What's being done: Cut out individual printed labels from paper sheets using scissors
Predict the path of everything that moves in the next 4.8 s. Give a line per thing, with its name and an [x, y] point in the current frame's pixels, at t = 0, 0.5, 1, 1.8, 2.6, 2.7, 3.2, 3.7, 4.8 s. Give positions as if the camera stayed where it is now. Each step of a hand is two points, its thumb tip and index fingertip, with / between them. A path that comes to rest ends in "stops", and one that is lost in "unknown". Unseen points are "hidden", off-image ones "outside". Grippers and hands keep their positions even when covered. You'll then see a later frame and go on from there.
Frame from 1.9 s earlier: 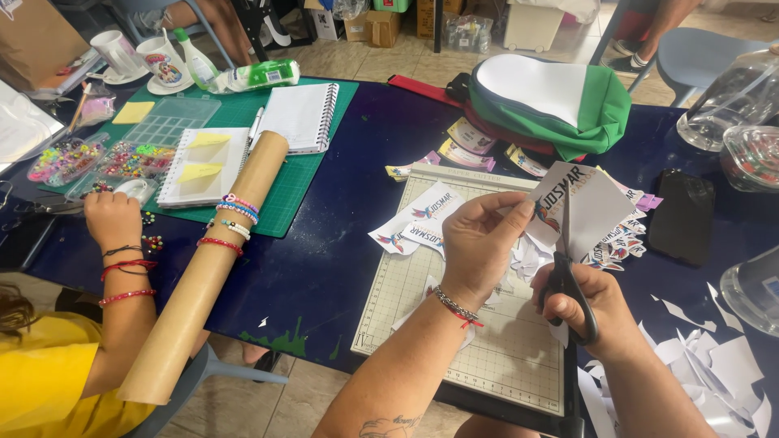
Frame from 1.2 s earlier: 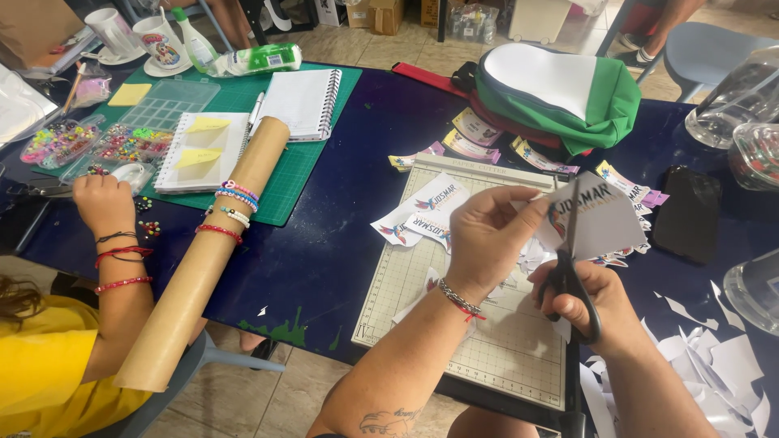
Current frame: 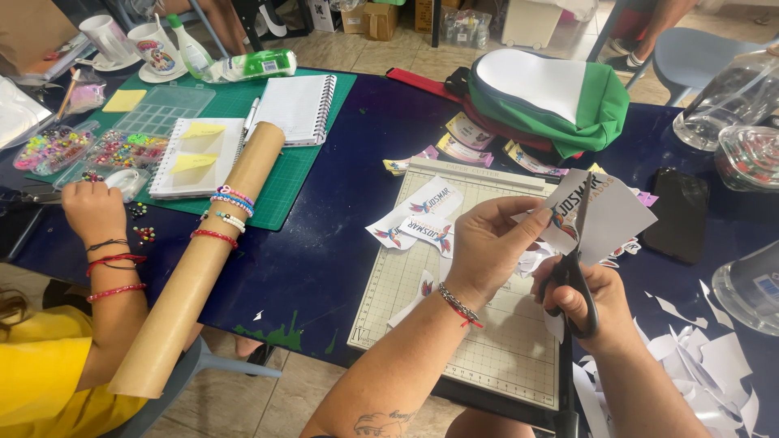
black-handled scissors: [572, 260] [575, 264] [578, 265] [575, 263] [586, 248] [589, 247] [573, 253] [569, 253] [575, 250]
white paper JOSMAR label: [581, 204] [579, 207] [582, 211] [581, 208] [547, 187] [549, 191] [539, 212] stops
left hand: [547, 215]/[542, 206] [553, 220]/[551, 212] [565, 230]/[560, 223] [565, 228]/[558, 224] [536, 209]/[526, 199] [537, 211]/[528, 199] [535, 210]/[528, 198] [538, 215]/[528, 198] [543, 219]/[528, 201]
right hand: [564, 294]/[551, 308] [554, 291]/[535, 276] [556, 278]/[540, 276] [538, 275]/[548, 292] [561, 283]/[547, 256] [563, 278]/[549, 260] [556, 284]/[536, 257] [554, 286]/[536, 257] [549, 275]/[538, 263]

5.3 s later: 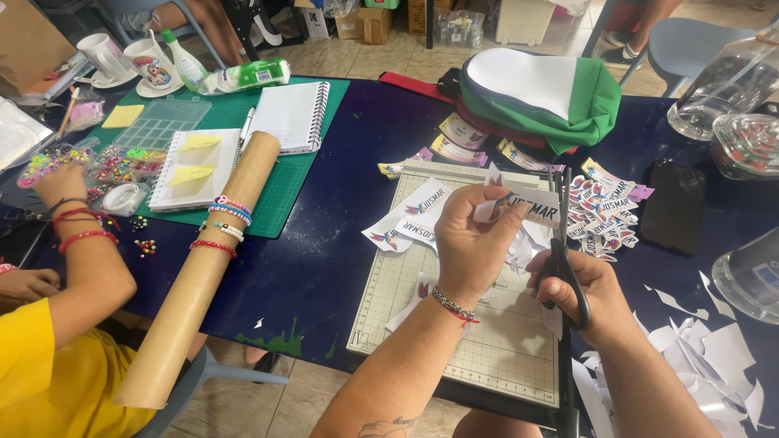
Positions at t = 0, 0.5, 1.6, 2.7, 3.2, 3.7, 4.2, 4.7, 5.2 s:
black-handled scissors: [560, 251] [554, 254] [563, 248] [539, 259] [548, 256] [551, 255] [554, 257] [562, 256] [564, 257]
white paper JOSMAR label: [526, 206] [524, 201] [531, 198] [510, 198] [534, 214] [537, 216] [540, 219] [548, 234] [549, 237]
left hand: [522, 205]/[503, 195] [515, 203]/[500, 190] [511, 202]/[499, 194] [497, 197]/[483, 172] [523, 211]/[513, 183] [527, 212]/[518, 184] [532, 215]/[520, 189] [545, 226]/[534, 200] [547, 232]/[539, 206]
right hand: [537, 281]/[529, 268] [534, 287]/[529, 278] [540, 274]/[539, 291] [528, 299]/[528, 295] [532, 291]/[523, 275] [534, 287]/[527, 278] [531, 290]/[525, 274] [534, 278]/[537, 289] [535, 277]/[534, 288]

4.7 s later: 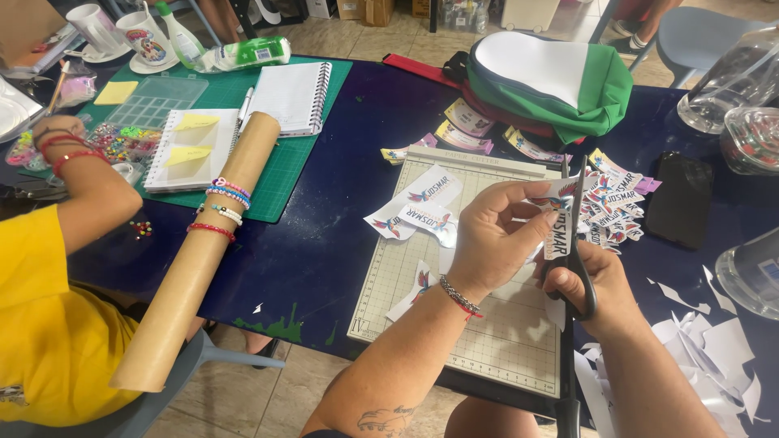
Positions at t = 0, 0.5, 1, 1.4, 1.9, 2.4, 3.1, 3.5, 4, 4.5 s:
white paper JOSMAR label: [560, 224] [561, 227] [563, 229] [569, 232] [590, 232] [597, 229] [538, 208] [532, 215] [527, 214] [522, 208]
left hand: [557, 216]/[547, 189] [559, 223]/[552, 195] [547, 211]/[545, 182] [549, 209]/[548, 193] [554, 213]/[552, 202] [557, 218]/[552, 203] [517, 195]/[516, 180] [527, 194]/[534, 180] [544, 206]/[549, 188] [538, 203]/[538, 170]
right hand: [543, 268]/[544, 280] [545, 268]/[541, 279] [557, 276]/[550, 288] [559, 278]/[554, 292] [562, 273]/[557, 289] [557, 266]/[560, 287] [572, 276]/[540, 254] [555, 285]/[528, 262] [539, 270]/[533, 261] [545, 275]/[531, 253]

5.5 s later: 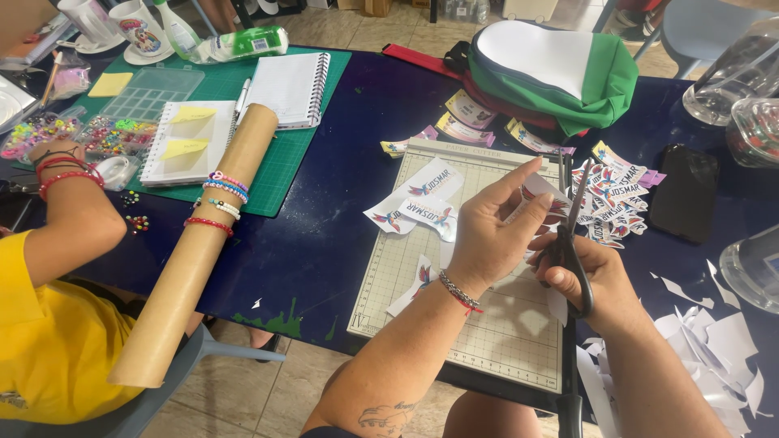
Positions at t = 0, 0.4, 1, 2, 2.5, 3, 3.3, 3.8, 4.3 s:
white paper JOSMAR label: [531, 198] [521, 202] [544, 224] [538, 196] [523, 192] [513, 177] [518, 181] [530, 185] [534, 185]
left hand: [544, 200]/[540, 162] [546, 198]/[529, 170] [555, 202]/[545, 193] [552, 197]/[524, 167] [542, 195]/[513, 166] [527, 183]/[501, 164] [533, 188]/[506, 167] [545, 195]/[517, 173] [543, 198]/[515, 172]
right hand: [551, 272]/[534, 249] [550, 275]/[537, 261] [572, 269]/[557, 279] [566, 265]/[561, 284] [562, 267]/[560, 283] [551, 274]/[545, 270] [556, 280]/[538, 271] [562, 274]/[554, 286] [555, 281]/[531, 264]

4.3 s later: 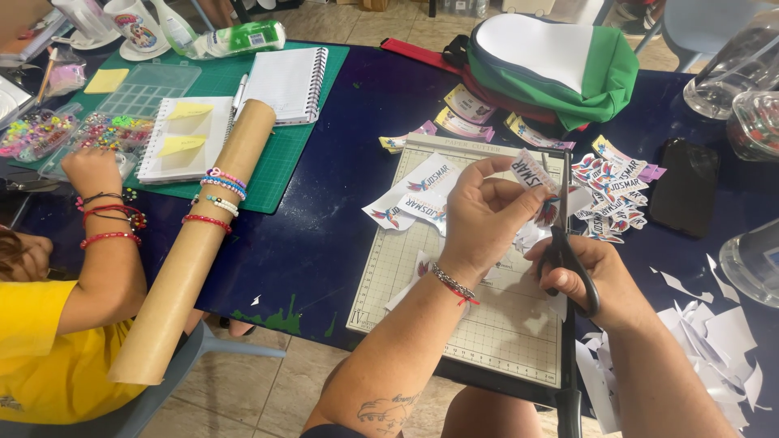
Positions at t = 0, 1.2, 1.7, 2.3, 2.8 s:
black-handled scissors: [560, 238] [574, 231] [576, 233] [581, 232] [583, 232]
white paper JOSMAR label: [533, 180] [538, 193] [546, 206] [549, 213] [546, 207]
left hand: [543, 193]/[515, 167] [553, 201]/[539, 177] [564, 212]/[557, 192] [569, 216]/[565, 201] [562, 210]/[561, 195]
right hand: [555, 277]/[531, 260] [565, 265]/[559, 283] [573, 267]/[553, 276] [571, 261]/[560, 281] [572, 263]/[555, 260]

